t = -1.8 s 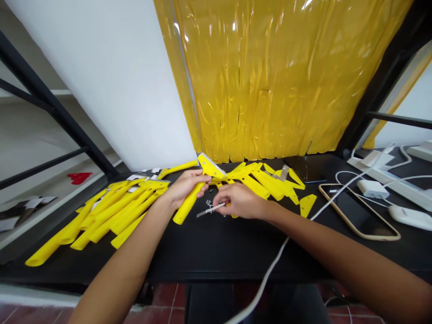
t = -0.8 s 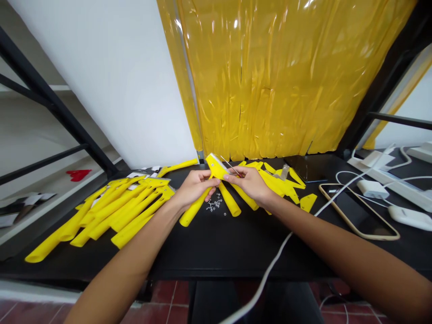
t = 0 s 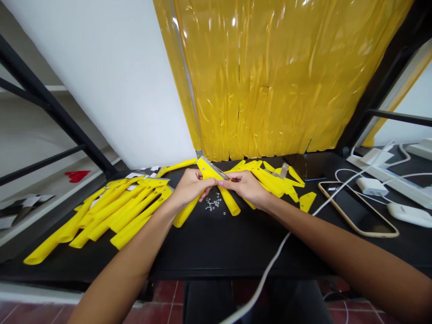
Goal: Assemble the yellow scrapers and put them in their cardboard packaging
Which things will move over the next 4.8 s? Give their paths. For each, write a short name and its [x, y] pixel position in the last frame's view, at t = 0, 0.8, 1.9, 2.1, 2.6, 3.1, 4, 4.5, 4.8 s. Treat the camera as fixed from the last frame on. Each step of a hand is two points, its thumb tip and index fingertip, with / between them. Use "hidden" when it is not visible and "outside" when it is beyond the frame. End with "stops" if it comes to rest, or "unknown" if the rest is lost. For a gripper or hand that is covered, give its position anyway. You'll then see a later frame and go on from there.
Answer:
yellow scraper with blade: [196, 194] [210, 179] [200, 191] stops
small screwdriver: [225, 176] [237, 168] [232, 171] [232, 169] [233, 168] [234, 169] stops
left hand: [218, 181]/[210, 189] [218, 181]/[226, 174] [214, 172]/[206, 169] [213, 171]/[206, 168] [213, 172]/[208, 170] stops
right hand: [218, 184]/[217, 186] [226, 171]/[226, 176] [230, 171]/[225, 172] [230, 171]/[227, 165] [233, 166]/[236, 162] [238, 171]/[235, 166] [236, 171]/[238, 175] stops

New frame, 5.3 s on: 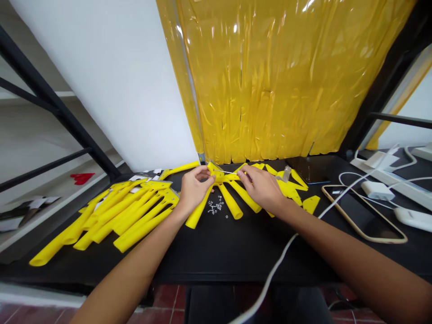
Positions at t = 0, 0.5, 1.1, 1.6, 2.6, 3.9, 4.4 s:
yellow scraper with blade: [203, 196] [203, 196] [200, 190] [199, 188] [136, 203] [146, 204] [146, 204]
small screwdriver: [237, 175] [237, 175] [232, 176] [233, 174] hidden hidden [288, 165]
yellow scraper handle: [229, 200] [229, 200] [229, 200] [229, 200] [229, 200] [227, 198] [204, 198]
left hand: [216, 177]/[212, 172] [216, 177]/[216, 175] [212, 173]/[213, 172] [212, 173]/[215, 167] [164, 187]/[164, 173] [232, 195]/[220, 206] [212, 192]/[193, 198]
right hand: [238, 175]/[239, 177] [237, 175]/[240, 183] [234, 173]/[242, 185] [234, 171]/[246, 184] [271, 177]/[280, 178] unknown

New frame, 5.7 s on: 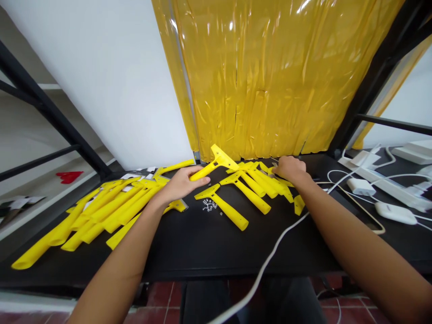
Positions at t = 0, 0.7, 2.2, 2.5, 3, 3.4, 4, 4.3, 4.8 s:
small screwdriver: [277, 161] [279, 161] [255, 159] [251, 164] [246, 167] [240, 174] [238, 180] stops
yellow scraper handle: [208, 168] [228, 196] [210, 199] [203, 200] [200, 202] [200, 203] [198, 204] stops
metal scraper blade: hidden hidden [235, 161] [224, 170] [223, 171] [221, 176] stops
left hand: [210, 182]/[210, 176] [212, 198]/[221, 198] [228, 175]/[227, 178] [224, 172]/[221, 184] [225, 184]/[217, 189] [226, 176]/[223, 185] [226, 178]/[220, 188] stops
right hand: [274, 170]/[281, 166] [278, 167]/[285, 164] [238, 163]/[240, 173] [232, 171]/[231, 172] [227, 178]/[227, 175] [225, 183]/[225, 183] [226, 189]/[223, 191] stops

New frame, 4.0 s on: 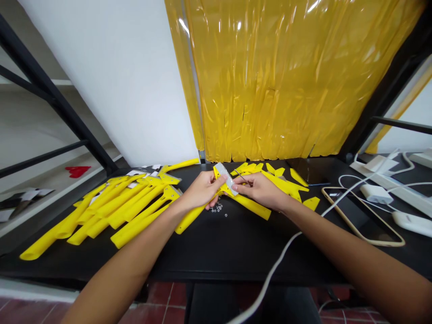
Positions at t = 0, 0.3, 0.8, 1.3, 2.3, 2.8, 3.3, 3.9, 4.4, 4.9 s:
small screwdriver: [244, 180] [244, 181] [243, 180] [243, 180] [243, 180] [283, 164] [285, 165] [280, 164] [284, 156] [244, 175]
yellow scraper handle: [203, 203] [202, 203] [200, 203] [200, 204] [200, 202] [195, 198] [194, 196] [195, 197] [196, 198] [203, 205]
metal scraper blade: [227, 178] [227, 179] [225, 177] [225, 177] [225, 177] [218, 172] [217, 173] [219, 175] [220, 176] [230, 182]
yellow triangular clamp plate: hidden hidden hidden hidden hidden hidden hidden [278, 173] [284, 167] [237, 172]
left hand: [232, 178]/[226, 188] [232, 179]/[226, 190] [231, 178]/[226, 188] [232, 178]/[227, 187] [230, 176]/[225, 191] [222, 172]/[217, 182] [221, 172]/[215, 182] [223, 174]/[220, 180] [224, 175]/[219, 184] [233, 181]/[229, 192]
right hand: [232, 189]/[229, 192] [232, 191]/[227, 191] [231, 192]/[228, 191] [231, 190]/[230, 193] [232, 186]/[231, 190] [278, 172]/[283, 172] [279, 171]/[283, 173] [272, 172]/[283, 168] [280, 162]/[284, 165] [235, 177]/[238, 178]

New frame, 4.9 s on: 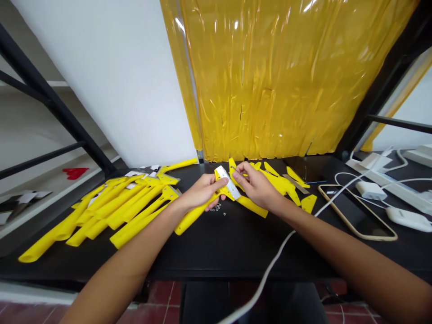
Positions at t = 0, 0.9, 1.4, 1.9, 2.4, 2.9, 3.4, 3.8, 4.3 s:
small screwdriver: [242, 175] [240, 179] [242, 179] [226, 213] [234, 188] [241, 179] [243, 176] [239, 183] [243, 173]
yellow scraper handle: [202, 205] [201, 205] [203, 202] [191, 195] [194, 200] [206, 209] [206, 209] [201, 202] [211, 194]
metal scraper blade: [228, 182] [226, 176] [230, 176] [213, 168] [220, 170] [235, 178] [235, 180] [228, 176] [234, 173]
yellow triangular clamp plate: [234, 172] [225, 186] [227, 183] [210, 172] [216, 175] [232, 187] [232, 189] [225, 182] [230, 179]
left hand: [231, 180]/[227, 192] [219, 174]/[226, 187] [229, 184]/[227, 192] [212, 172]/[211, 180] [222, 177]/[220, 185] [237, 188]/[235, 194] [237, 191]/[232, 197] [230, 185]/[225, 197] [224, 189]/[230, 172]
right hand: [232, 176]/[236, 178] [226, 186]/[228, 185] [225, 185]/[236, 188] [226, 218]/[225, 219] [225, 191]/[224, 194] [230, 181]/[228, 182] [229, 181]/[229, 174] [226, 187]/[230, 193] [230, 181]/[235, 185]

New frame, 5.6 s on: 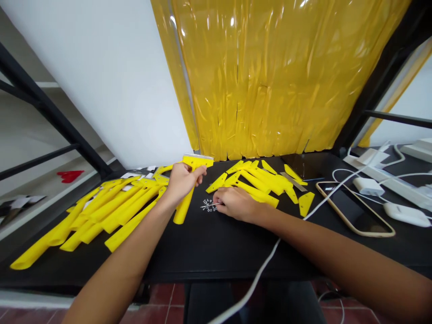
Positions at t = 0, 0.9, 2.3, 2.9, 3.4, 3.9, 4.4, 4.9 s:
small screwdriver: [215, 205] [242, 167] [227, 174] [229, 174] [226, 168] stops
yellow scraper handle: [188, 192] [198, 202] [192, 194] [192, 193] [192, 188] stops
metal scraper blade: [199, 156] [211, 164] [198, 160] [202, 159] [200, 161] [199, 161] [201, 161] [199, 159]
yellow triangular clamp plate: [197, 163] [209, 171] [196, 166] stops
left hand: [207, 168]/[205, 175] [223, 177]/[220, 185] [209, 168]/[206, 176] [209, 167]/[206, 177] [207, 166]/[207, 169] [206, 167]/[207, 172] [206, 167]/[208, 167] [207, 166]/[205, 173]
right hand: [219, 205]/[217, 206] [224, 174]/[223, 174] [230, 179]/[221, 173] [230, 177]/[222, 172] [231, 171]/[228, 171] [229, 175]/[229, 173] [233, 172]/[232, 176] [235, 168]/[233, 180]

